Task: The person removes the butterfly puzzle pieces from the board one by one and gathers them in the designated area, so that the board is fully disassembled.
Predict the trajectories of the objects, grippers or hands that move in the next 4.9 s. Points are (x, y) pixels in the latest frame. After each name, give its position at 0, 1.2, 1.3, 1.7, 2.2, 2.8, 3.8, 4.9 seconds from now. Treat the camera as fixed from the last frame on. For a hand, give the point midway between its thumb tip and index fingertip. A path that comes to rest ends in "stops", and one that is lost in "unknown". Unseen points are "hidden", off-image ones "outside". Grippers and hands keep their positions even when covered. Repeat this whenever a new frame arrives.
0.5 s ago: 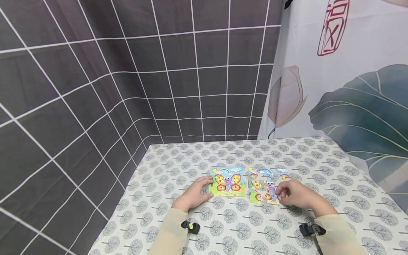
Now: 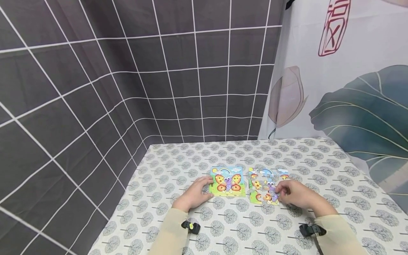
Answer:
puzzle corner piece with orange wing and grass: (238, 191) (238, 191) (237, 191) (237, 190) (237, 190) (237, 189) (239, 188) (264, 191)
right hand: (281, 198) (245, 190) (243, 189) (243, 190) (243, 191) (243, 190) (246, 185) (272, 189)

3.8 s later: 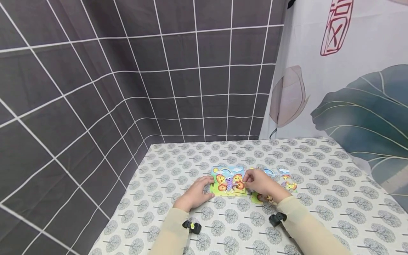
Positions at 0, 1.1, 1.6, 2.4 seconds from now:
puzzle corner piece with orange wing and grass: (240, 188) (266, 191) (281, 194) (294, 200)
right hand: (248, 185) (273, 189) (289, 192) (301, 198)

